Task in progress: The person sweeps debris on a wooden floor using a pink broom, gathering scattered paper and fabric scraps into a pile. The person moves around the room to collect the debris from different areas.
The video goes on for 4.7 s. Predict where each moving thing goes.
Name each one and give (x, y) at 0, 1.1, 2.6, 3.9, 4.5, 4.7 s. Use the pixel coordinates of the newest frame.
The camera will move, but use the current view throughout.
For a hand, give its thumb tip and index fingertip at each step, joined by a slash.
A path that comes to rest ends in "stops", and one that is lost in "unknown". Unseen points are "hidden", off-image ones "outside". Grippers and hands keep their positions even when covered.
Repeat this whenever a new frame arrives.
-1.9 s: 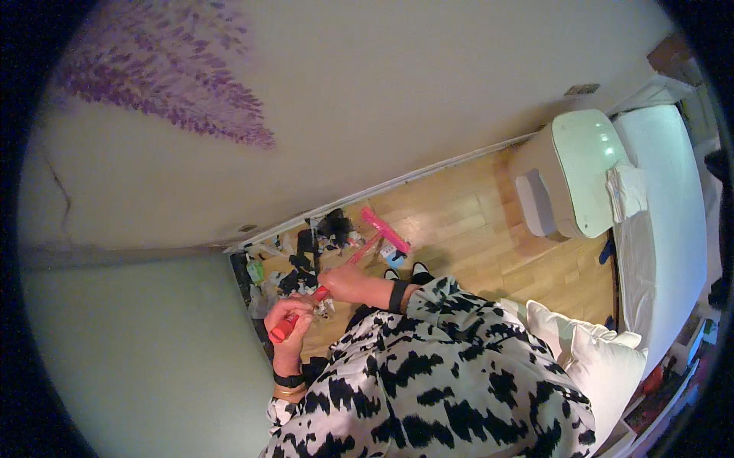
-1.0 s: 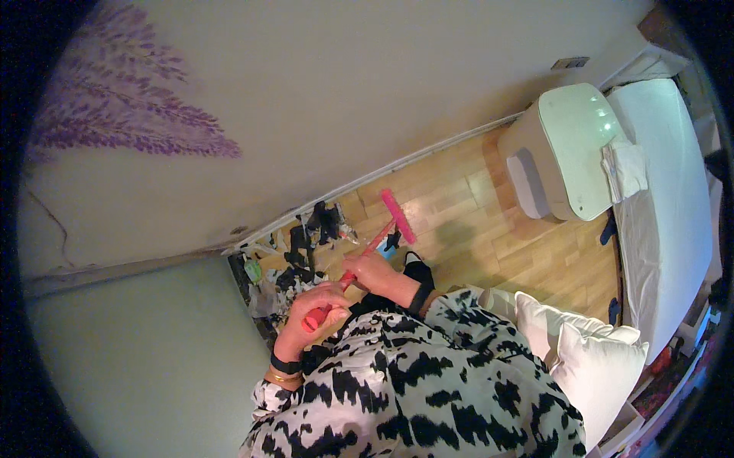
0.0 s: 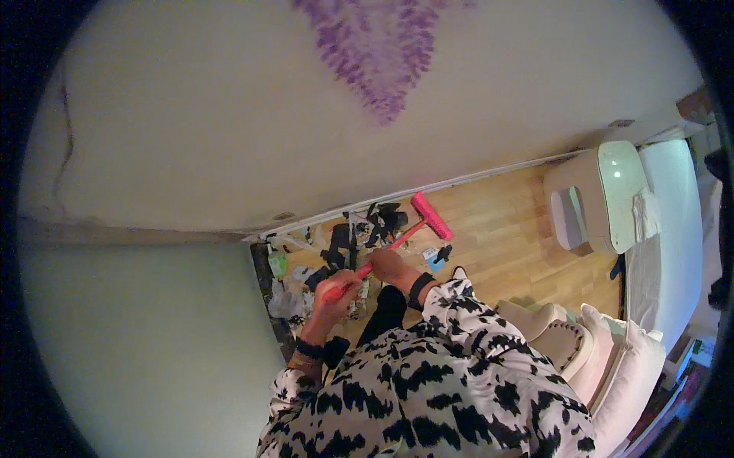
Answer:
pink broom: (401, 240) (486, 299) (362, 307) (305, 332) (286, 311) (319, 286)
left hand: (357, 286)/(358, 283) (449, 344)/(451, 338) (323, 340)/(325, 336) (274, 381)/(271, 376) (272, 378)/(265, 366) (293, 344)/(286, 331)
right hand: (370, 268)/(370, 265) (445, 303)/(448, 300) (345, 315)/(348, 310) (305, 351)/(304, 345) (301, 327)/(299, 320) (324, 308)/(326, 301)

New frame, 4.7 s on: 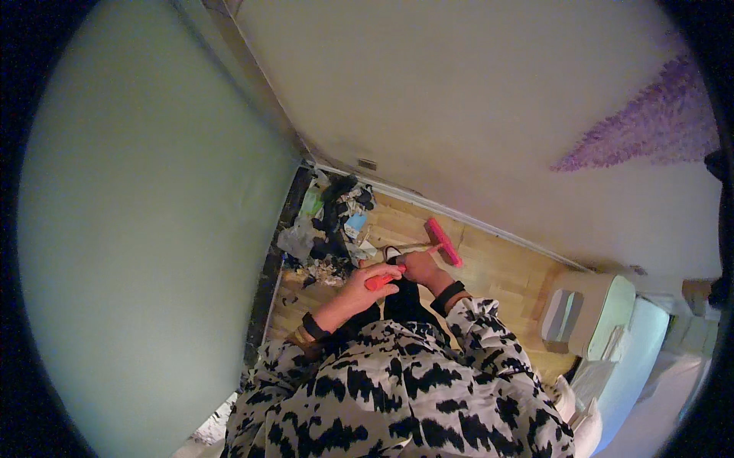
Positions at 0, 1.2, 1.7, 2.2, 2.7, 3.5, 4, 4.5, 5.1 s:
pink broom: (430, 251) (404, 304) (393, 356) (371, 320) (341, 283) (293, 332) (297, 280) (317, 287) (336, 288)
pile of paper and fabric scraps: (329, 228) (329, 228) (329, 228) (329, 228) (314, 282) (283, 296) (278, 286) (334, 213) (334, 213)
left hand: (395, 291)/(398, 275) (442, 284)/(430, 276) (397, 317)/(390, 320) (377, 274)/(368, 277) (363, 238)/(356, 242) (320, 293)/(309, 295) (335, 240)/(326, 237) (357, 245)/(350, 244) (362, 242)/(357, 243)
right hand: (397, 272)/(400, 266) (463, 314)/(456, 307) (402, 321)/(397, 320) (377, 279)/(372, 280) (389, 269)/(377, 269) (326, 305)/(314, 302) (338, 257)/(327, 252) (384, 247)/(370, 244) (378, 247)/(367, 247)

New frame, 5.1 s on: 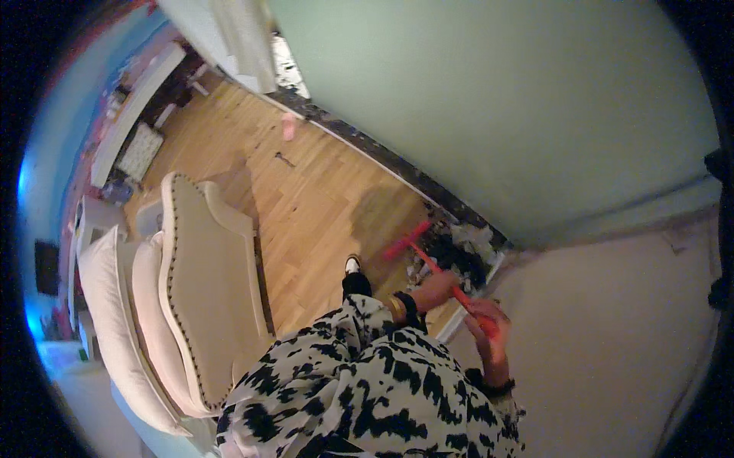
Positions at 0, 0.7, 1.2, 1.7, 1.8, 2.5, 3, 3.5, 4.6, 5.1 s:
pink broom: (431, 264) (325, 190) (266, 157) (258, 140) (250, 135) (238, 115) (201, 123) (201, 114) (207, 73) (172, 90)
left hand: (453, 294)/(454, 289) (363, 211)/(363, 206) (307, 173)/(306, 169) (288, 157)/(288, 156) (282, 148)/(282, 148) (264, 130)/(264, 126) (226, 124)/(225, 123) (226, 109)/(226, 110) (231, 69)/(230, 72) (194, 83)/(193, 85)
right hand: (468, 318)/(472, 311) (343, 227)/(340, 216) (282, 180)/(278, 168) (281, 156)/(275, 149) (274, 145)/(269, 140) (256, 122)/(250, 118) (212, 101)/(210, 96) (204, 85)/(204, 85) (205, 57)/(203, 56) (170, 72)/(168, 69)

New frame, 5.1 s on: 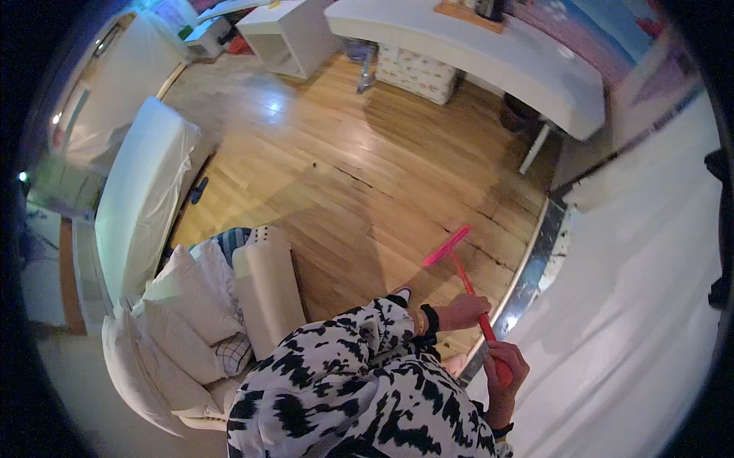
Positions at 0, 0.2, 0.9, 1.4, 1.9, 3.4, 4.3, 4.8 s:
pink broom: (468, 286) (437, 252) (362, 175) (318, 146) (389, 130) (545, 163) (603, 169) (610, 191)
left hand: (483, 319)/(481, 315) (462, 284)/(461, 281) (398, 204)/(396, 197) (340, 167)/(341, 167) (406, 160)/(407, 157) (535, 201)/(536, 200) (597, 206)/(597, 205) (599, 227)/(598, 224)
right hand: (484, 355)/(493, 352) (470, 319)/(479, 313) (425, 223)/(424, 209) (356, 160)/(355, 152) (420, 156)/(422, 148) (580, 185)/(580, 185) (624, 173)/(627, 171) (639, 192)/(640, 193)

